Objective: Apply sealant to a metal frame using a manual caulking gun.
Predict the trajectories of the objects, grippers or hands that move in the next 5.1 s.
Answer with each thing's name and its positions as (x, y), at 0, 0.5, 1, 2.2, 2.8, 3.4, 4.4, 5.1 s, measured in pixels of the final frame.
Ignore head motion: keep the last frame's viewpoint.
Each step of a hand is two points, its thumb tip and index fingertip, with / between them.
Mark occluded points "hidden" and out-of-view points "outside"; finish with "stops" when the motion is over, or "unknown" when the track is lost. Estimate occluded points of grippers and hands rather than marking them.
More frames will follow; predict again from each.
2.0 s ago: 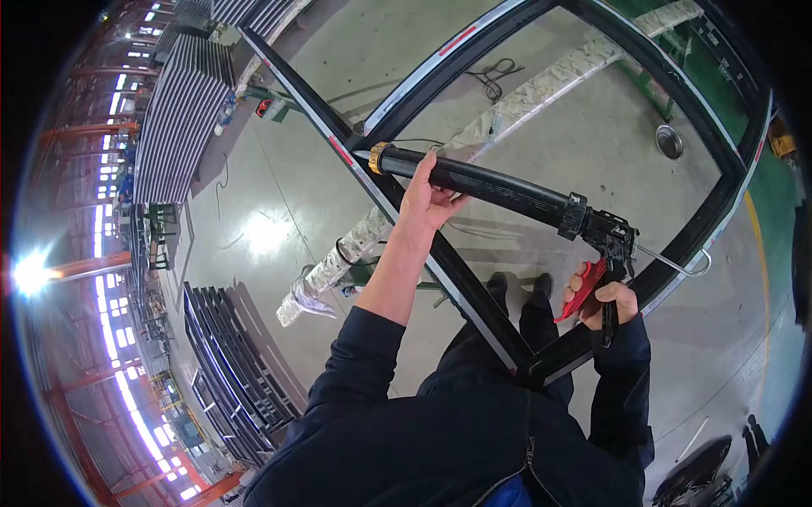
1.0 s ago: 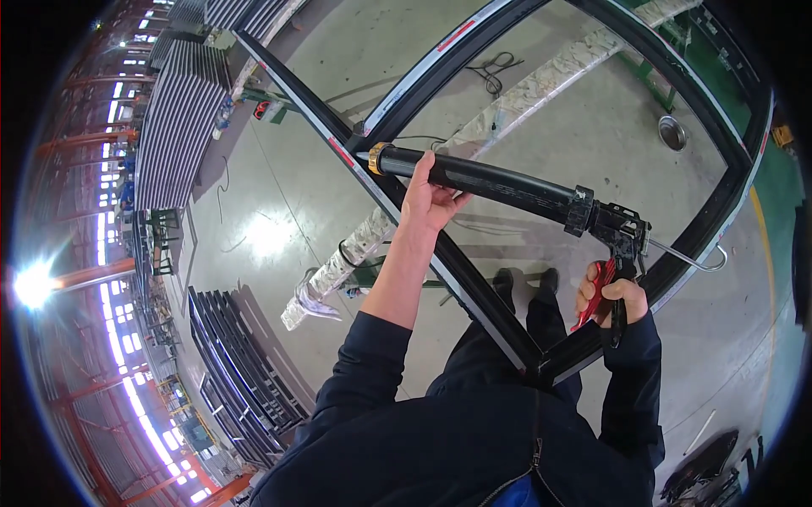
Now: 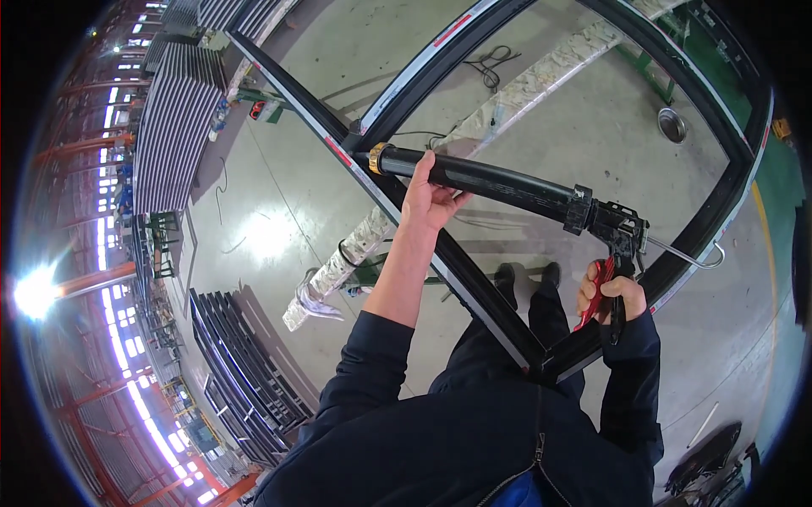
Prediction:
black caulking gun with red trigger: (525, 191) (525, 191) (524, 192) (499, 186) (456, 158) (544, 254) (510, 164) (506, 167)
left hand: (430, 152)/(446, 161) (432, 154)/(448, 163) (430, 155)/(451, 163) (412, 149)/(445, 148) (390, 144)/(421, 143) (433, 171)/(485, 174) (309, 168)/(388, 141) (420, 79)/(443, 98)
right hand: (609, 290)/(593, 275) (607, 289)/(593, 277) (604, 292)/(590, 280) (597, 325)/(591, 299) (584, 338)/(575, 278) (635, 475)/(601, 467) (622, 210)/(594, 199) (539, 263)/(535, 246)

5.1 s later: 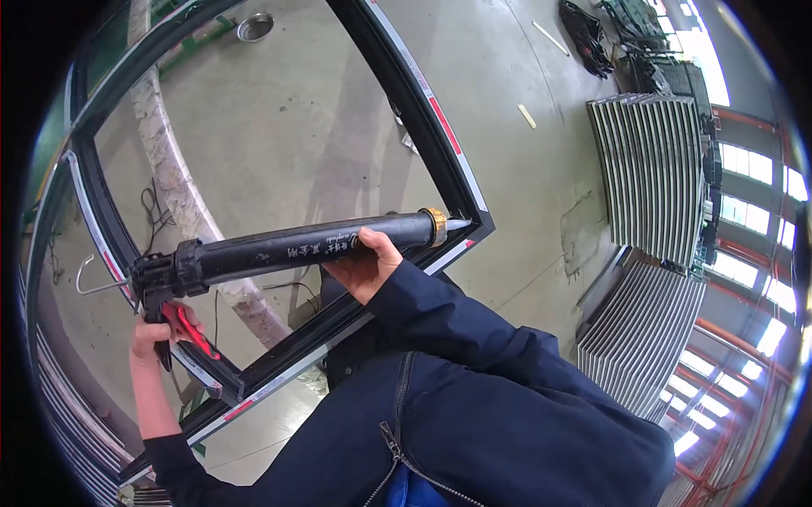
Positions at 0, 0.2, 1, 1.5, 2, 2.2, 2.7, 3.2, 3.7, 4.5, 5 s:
black caulking gun with red trigger: (259, 253) (274, 238) (277, 234) (275, 233) (278, 232) (279, 231) (281, 234) (279, 249) (253, 281) (249, 93) (262, 96)
left hand: (167, 333)/(185, 306) (175, 310)/(195, 280) (180, 296)/(192, 286) (179, 297)/(191, 287) (181, 295)/(192, 286) (181, 295)/(192, 287) (181, 304)/(190, 295) (167, 327)/(191, 314) (172, 414)/(200, 368) (299, 199)/(291, 179) (297, 184)/(310, 181)
right hand: (361, 230)/(342, 229) (376, 224)/(357, 221) (370, 218)/(355, 223) (366, 218)/(353, 222) (369, 217)/(358, 223) (369, 218)/(357, 221) (370, 216)/(358, 221) (371, 220)/(354, 222) (343, 196)/(325, 203) (265, 5)/(267, 18) (273, 6)/(275, 19)

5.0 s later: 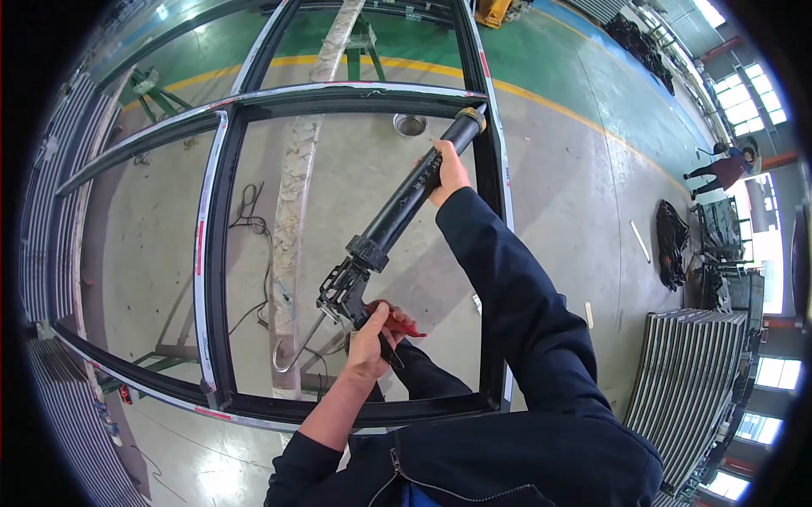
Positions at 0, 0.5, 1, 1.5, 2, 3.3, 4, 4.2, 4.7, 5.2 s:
black caulking gun with red trigger: (393, 219) (392, 222) (394, 220) (394, 221) (392, 213) (410, 165) (263, 266) (252, 257) (269, 244) (275, 235)
left hand: (382, 305)/(392, 309) (384, 308)/(391, 315) (384, 305)/(392, 313) (384, 305)/(392, 316) (378, 302)/(385, 315) (293, 285)/(364, 284) (306, 374)/(301, 363) (273, 375)/(253, 351) (274, 358)/(266, 336) (283, 346)/(276, 334)
right hand: (436, 142)/(433, 153) (433, 145)/(428, 155) (434, 147)/(428, 158) (432, 151)/(428, 161) (432, 147)/(426, 159) (459, 118)/(430, 123) (269, 163)/(257, 193) (241, 172)/(232, 202) (246, 170)/(240, 197) (248, 165)/(245, 192)

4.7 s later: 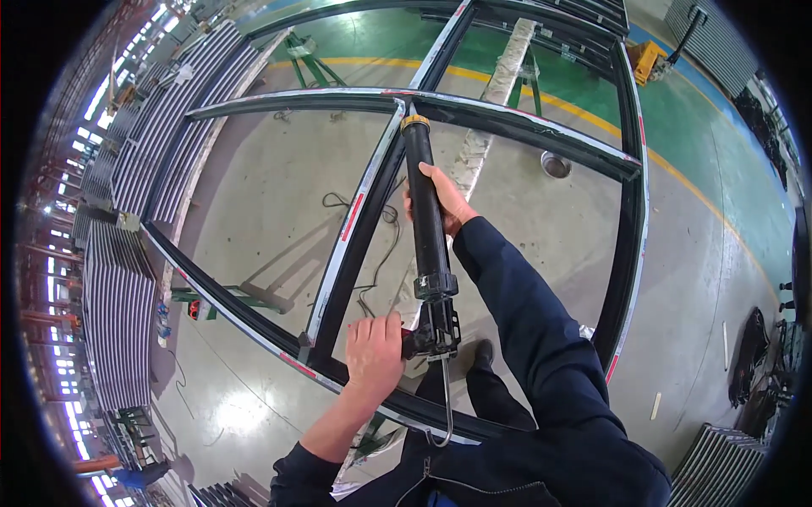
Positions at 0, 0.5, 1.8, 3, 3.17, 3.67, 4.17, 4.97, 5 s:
black caulking gun with red trigger: (429, 238) (434, 232) (444, 225) (449, 224) (449, 222) (435, 212) (414, 208) (391, 212) (393, 216)
left hand: (392, 340)/(395, 318) (401, 333)/(401, 320) (422, 335)/(418, 320) (430, 323)/(424, 318) (429, 325)/(423, 317) (408, 330)/(405, 316) (387, 341)/(373, 306) (354, 347)/(341, 297) (355, 352)/(344, 302)
right hand: (423, 164)/(409, 185) (425, 160)/(414, 182) (429, 154)/(421, 176) (433, 157)/(425, 179) (432, 155)/(424, 179) (426, 148)/(417, 168) (412, 147)/(403, 163) stops

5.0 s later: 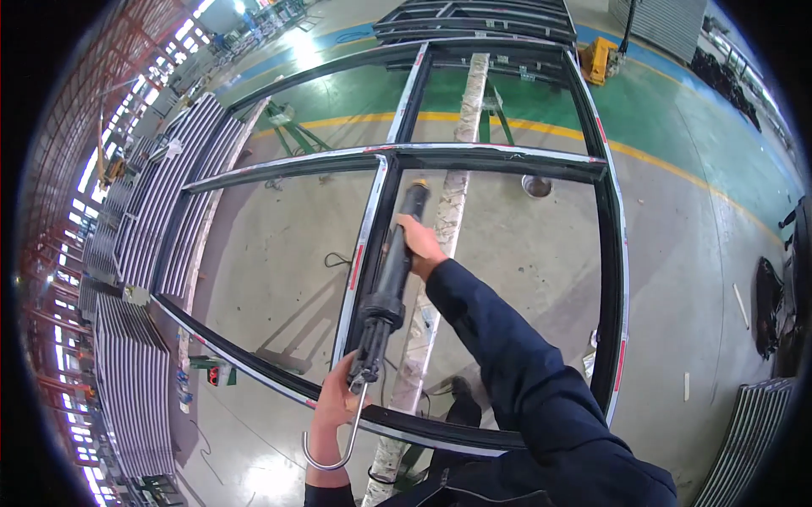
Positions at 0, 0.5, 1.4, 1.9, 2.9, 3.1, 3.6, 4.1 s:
black caulking gun with red trigger: (392, 274) (445, 446) outside outside (213, 453) (203, 426) (224, 340) (261, 328)
left hand: (377, 396)/(361, 355) outside/(432, 494) outside outside (195, 459)/(206, 457) (183, 427)/(194, 425) (185, 339)/(198, 338) (219, 309)/(230, 315)
right hand: (400, 213)/(395, 224) (492, 368)/(478, 362) outside outside (238, 468)/(242, 462) (228, 441)/(231, 434) (260, 358)/(264, 358) (290, 353)/(294, 354)

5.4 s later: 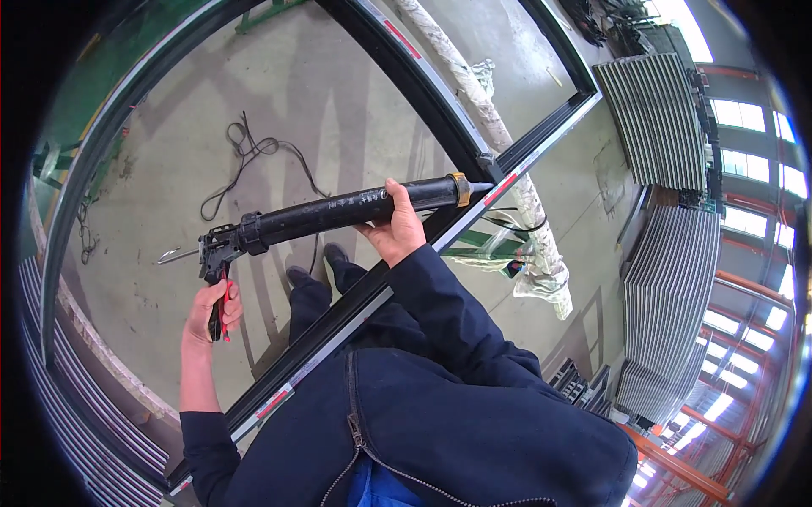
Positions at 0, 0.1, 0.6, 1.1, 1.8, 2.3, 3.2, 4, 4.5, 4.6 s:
black caulking gun with red trigger: (307, 218) (307, 218) (304, 215) (306, 212) (305, 208) (306, 198) (314, 193) (349, 173) (324, 180) (272, 211)
left hand: (221, 279)/(230, 296) (220, 280)/(229, 296) (215, 277)/(225, 293) (213, 274)/(222, 293) (204, 280)/(211, 300) (192, 280)/(200, 302) (129, 268)/(191, 306) (110, 259)/(184, 303) (145, 447)/(138, 357) (110, 455)/(147, 382)
right hand: (391, 182)/(383, 192) (390, 182)/(382, 192) (387, 180)/(377, 189) (388, 178)/(377, 188) (394, 174)/(379, 185) (403, 167)/(387, 179) (412, 163)/(384, 168) (440, 158)/(402, 154) (420, 154)/(379, 153) (401, 146)/(355, 149)

